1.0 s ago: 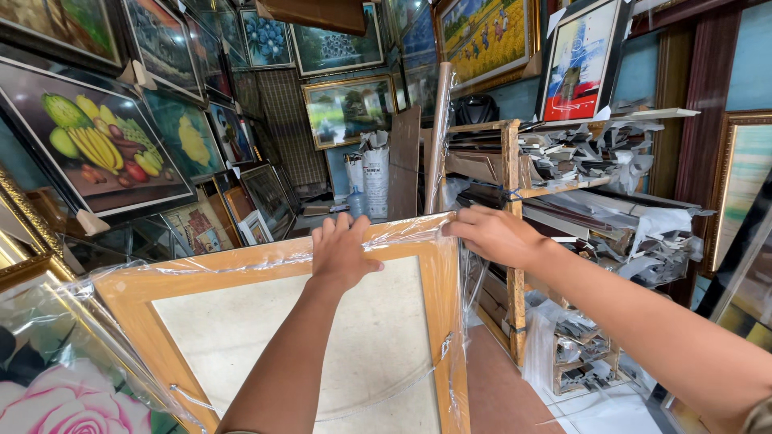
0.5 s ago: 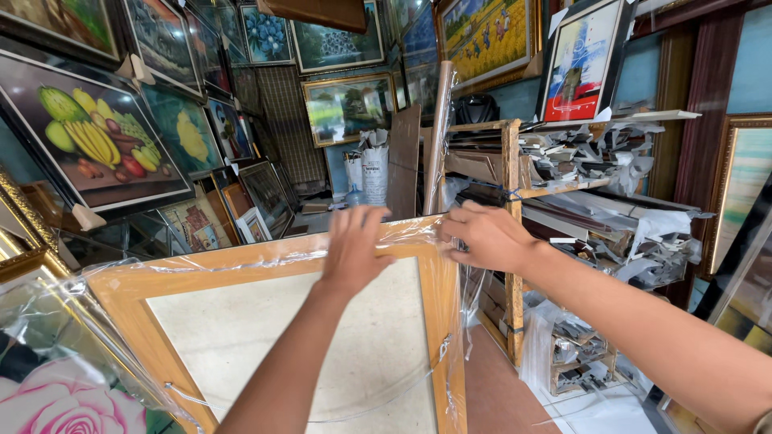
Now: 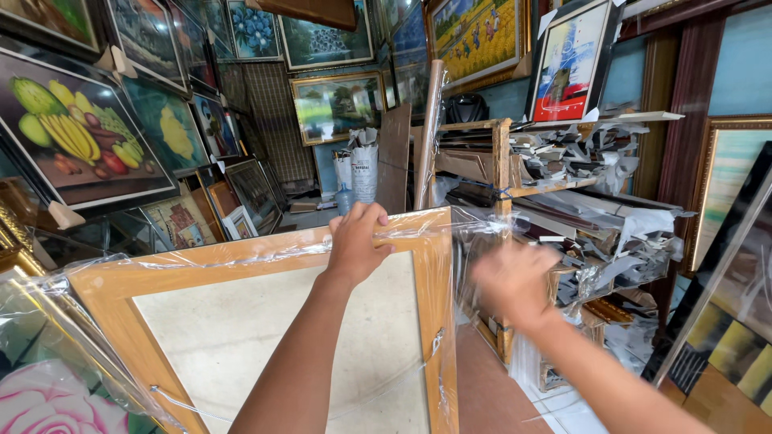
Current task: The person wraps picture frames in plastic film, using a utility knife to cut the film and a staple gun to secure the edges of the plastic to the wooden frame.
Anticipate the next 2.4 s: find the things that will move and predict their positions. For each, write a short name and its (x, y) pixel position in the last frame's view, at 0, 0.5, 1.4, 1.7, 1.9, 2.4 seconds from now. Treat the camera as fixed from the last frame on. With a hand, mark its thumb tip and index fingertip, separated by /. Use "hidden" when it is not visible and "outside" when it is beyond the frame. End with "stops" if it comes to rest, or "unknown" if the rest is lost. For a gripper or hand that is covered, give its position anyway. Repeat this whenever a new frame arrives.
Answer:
left hand: (402, 256)/(391, 227) (400, 255)/(389, 227) (416, 245)/(401, 224) (408, 239)/(407, 229) (414, 237)/(410, 232) (432, 236)/(425, 219)
right hand: (474, 276)/(477, 281) (473, 210)/(464, 214) (436, 236)/(430, 220) (443, 230)/(442, 234) (431, 243)/(439, 239) (427, 226)/(426, 221)

